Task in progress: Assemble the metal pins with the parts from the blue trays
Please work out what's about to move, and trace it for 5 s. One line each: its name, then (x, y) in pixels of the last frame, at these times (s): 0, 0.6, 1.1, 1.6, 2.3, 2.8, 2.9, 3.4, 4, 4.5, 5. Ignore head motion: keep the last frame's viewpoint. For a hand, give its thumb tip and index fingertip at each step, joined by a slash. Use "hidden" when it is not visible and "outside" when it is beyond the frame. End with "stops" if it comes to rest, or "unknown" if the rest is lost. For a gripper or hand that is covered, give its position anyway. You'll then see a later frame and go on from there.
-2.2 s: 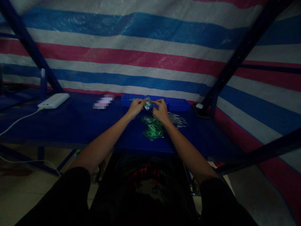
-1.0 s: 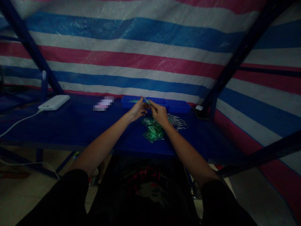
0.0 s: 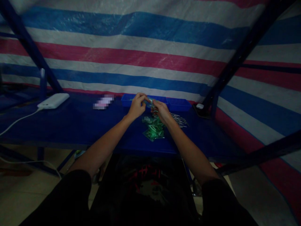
left hand: (143, 103)/(150, 102) (144, 99)/(145, 101) (148, 101)/(153, 99) (147, 98)/(150, 106) (150, 105)/(154, 103) (142, 94)/(150, 106) (145, 96)/(148, 105) (149, 99)/(150, 99) (147, 102)/(148, 106) (149, 105)/(153, 104) (146, 99)/(146, 104)
right hand: (153, 99)/(150, 104) (150, 107)/(150, 104) (156, 96)/(150, 105) (155, 107)/(150, 102) (156, 99)/(155, 107) (152, 103)/(151, 103) (150, 104)/(147, 103) (158, 96)/(150, 105) (153, 108)/(149, 103) (159, 97)/(153, 106) (149, 106)/(147, 101)

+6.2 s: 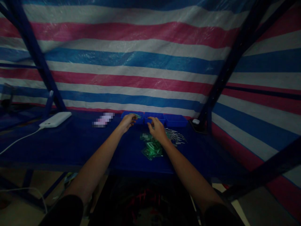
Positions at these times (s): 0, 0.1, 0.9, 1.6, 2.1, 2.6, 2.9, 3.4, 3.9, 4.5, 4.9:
small clear bag of green parts: hidden hidden (146, 135) (149, 122) (151, 121) (148, 119) (151, 121) (146, 120) stops
left hand: (136, 116)/(138, 117) (135, 118)/(136, 119) (147, 139)/(147, 133) (148, 120)/(149, 119) (147, 119)/(148, 126) (146, 119)/(147, 119) (150, 126)/(151, 122) (145, 116)/(147, 122) (142, 120)/(148, 120) (144, 116)/(147, 125) (145, 120)/(148, 120)
right hand: (149, 123)/(147, 118) (149, 124)/(148, 119) (148, 126)/(147, 125) (153, 118)/(151, 122) (154, 121)/(154, 118) (153, 119)/(149, 122) (154, 119)/(153, 124) (153, 124)/(147, 119) (153, 118)/(151, 123) (152, 120)/(150, 120) (151, 118)/(149, 126)

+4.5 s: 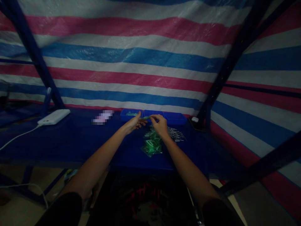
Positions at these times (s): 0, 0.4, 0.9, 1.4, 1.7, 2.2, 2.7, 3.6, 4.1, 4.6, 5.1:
small clear bag of green parts: (145, 118) (147, 119) (147, 117) (146, 114) (149, 119) (143, 118) (147, 118) (144, 115) (152, 116) (144, 117) (136, 113)
left hand: (143, 114)/(147, 122) (145, 118)/(147, 118) (144, 114)/(146, 123) (145, 115)/(146, 115) (145, 120)/(150, 117) (142, 112)/(145, 121) (146, 119)/(148, 118) (141, 110)/(144, 118) (146, 117)/(148, 116) (141, 110)/(144, 118) (132, 108)/(133, 111)
right hand: (151, 117)/(149, 117) (151, 116)/(148, 123) (150, 117)/(148, 117) (151, 115)/(148, 120) (154, 113)/(152, 121) (145, 120)/(144, 119) (151, 114)/(146, 123) (147, 120)/(145, 117) (156, 111)/(149, 119) (149, 121)/(145, 117) (159, 118)/(154, 117)

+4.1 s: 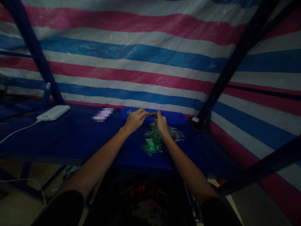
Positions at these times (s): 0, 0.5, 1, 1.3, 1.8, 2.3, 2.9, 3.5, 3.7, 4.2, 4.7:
small clear bag of green parts: (153, 114) (145, 115) (136, 111) stops
small clear bag of green parts: hidden hidden hidden hidden (151, 129) (151, 122) (148, 121) (152, 117) (148, 115) (152, 116) (154, 120)
left hand: (147, 115)/(149, 114) (142, 109)/(145, 116) (132, 106)/(134, 109) (137, 118)/(138, 114) (137, 120)/(139, 119) (149, 118)/(149, 127) (144, 120)/(148, 119) (143, 111)/(149, 122) (146, 115)/(145, 120) (144, 119)/(147, 119) (149, 117)/(152, 127)
right hand: (157, 110)/(150, 118) (150, 119)/(146, 116) (160, 117)/(155, 116) (161, 118)/(156, 119) (147, 133)/(148, 123) (153, 119)/(153, 119) (153, 114)/(152, 123) (157, 115)/(154, 116) (151, 117)/(148, 117) (154, 117)/(152, 119) (158, 118)/(155, 119)

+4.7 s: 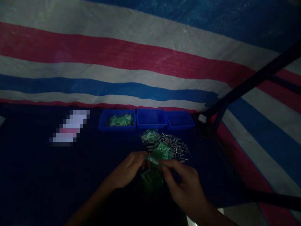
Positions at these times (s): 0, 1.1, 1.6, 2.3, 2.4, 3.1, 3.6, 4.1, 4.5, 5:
small clear bag of green parts: (153, 161) (151, 141) (145, 147) (151, 150) (151, 146) (146, 143) (145, 146) (123, 120) stops
left hand: (145, 154)/(150, 166) (147, 151)/(149, 150) (141, 149)/(140, 149) (141, 159)/(149, 164) (140, 158)/(148, 162) (138, 146)/(140, 147) (135, 144)/(141, 154) (117, 124)/(121, 134) (128, 135)/(129, 131) (139, 140)/(141, 137)
right hand: (162, 166)/(156, 167) (161, 141)/(159, 151) (148, 157)/(143, 149) (155, 147)/(151, 149) (154, 148)/(156, 152) (152, 153)/(148, 150) (152, 154)/(148, 149) (147, 157)/(143, 153) (143, 161)/(140, 155) (130, 182)/(137, 171)

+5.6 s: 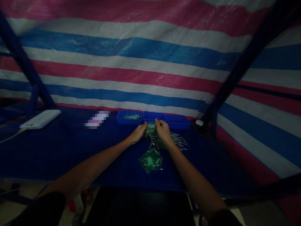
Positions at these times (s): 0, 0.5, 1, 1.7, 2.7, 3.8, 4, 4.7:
left hand: (149, 123)/(151, 132) (150, 130)/(148, 132) (147, 131)/(143, 136) (145, 128)/(145, 129) (143, 126)/(143, 128) (141, 133)/(146, 133) (141, 134)/(145, 134) (141, 135)/(145, 135)
right hand: (156, 119)/(158, 127) (151, 126)/(151, 131) (150, 126)/(150, 130) (149, 129)/(149, 132) (150, 125)/(150, 130) (152, 129)/(149, 126) stops

